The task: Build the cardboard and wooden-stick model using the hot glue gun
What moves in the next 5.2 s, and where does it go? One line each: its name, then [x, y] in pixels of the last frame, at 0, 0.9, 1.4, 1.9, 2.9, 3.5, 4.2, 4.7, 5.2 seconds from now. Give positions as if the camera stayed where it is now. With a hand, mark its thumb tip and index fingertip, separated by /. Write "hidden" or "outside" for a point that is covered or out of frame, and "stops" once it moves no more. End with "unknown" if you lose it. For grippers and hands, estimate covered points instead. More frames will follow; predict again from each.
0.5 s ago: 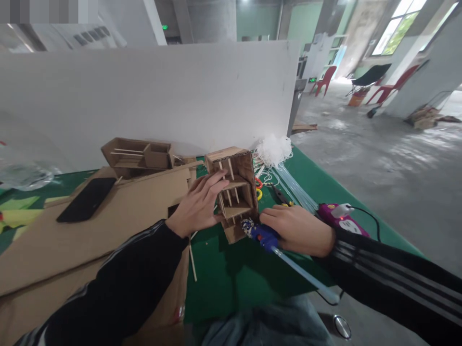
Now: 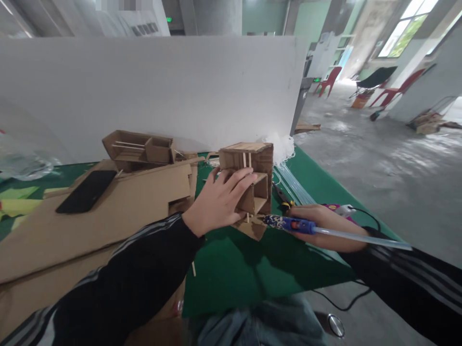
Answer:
cardboard house model with wooden sticks: [248, 187] [233, 198] [226, 201] [232, 200] [261, 193] stops
blue hot glue gun: [291, 225] [287, 238] [284, 246] [286, 250] [289, 256] [288, 261] [283, 256] stops
left hand: [245, 209]/[256, 176] [232, 219]/[229, 191] [225, 223]/[214, 195] [228, 219]/[223, 192] [253, 220]/[273, 188] [256, 217]/[276, 184] [255, 214]/[275, 183] stops

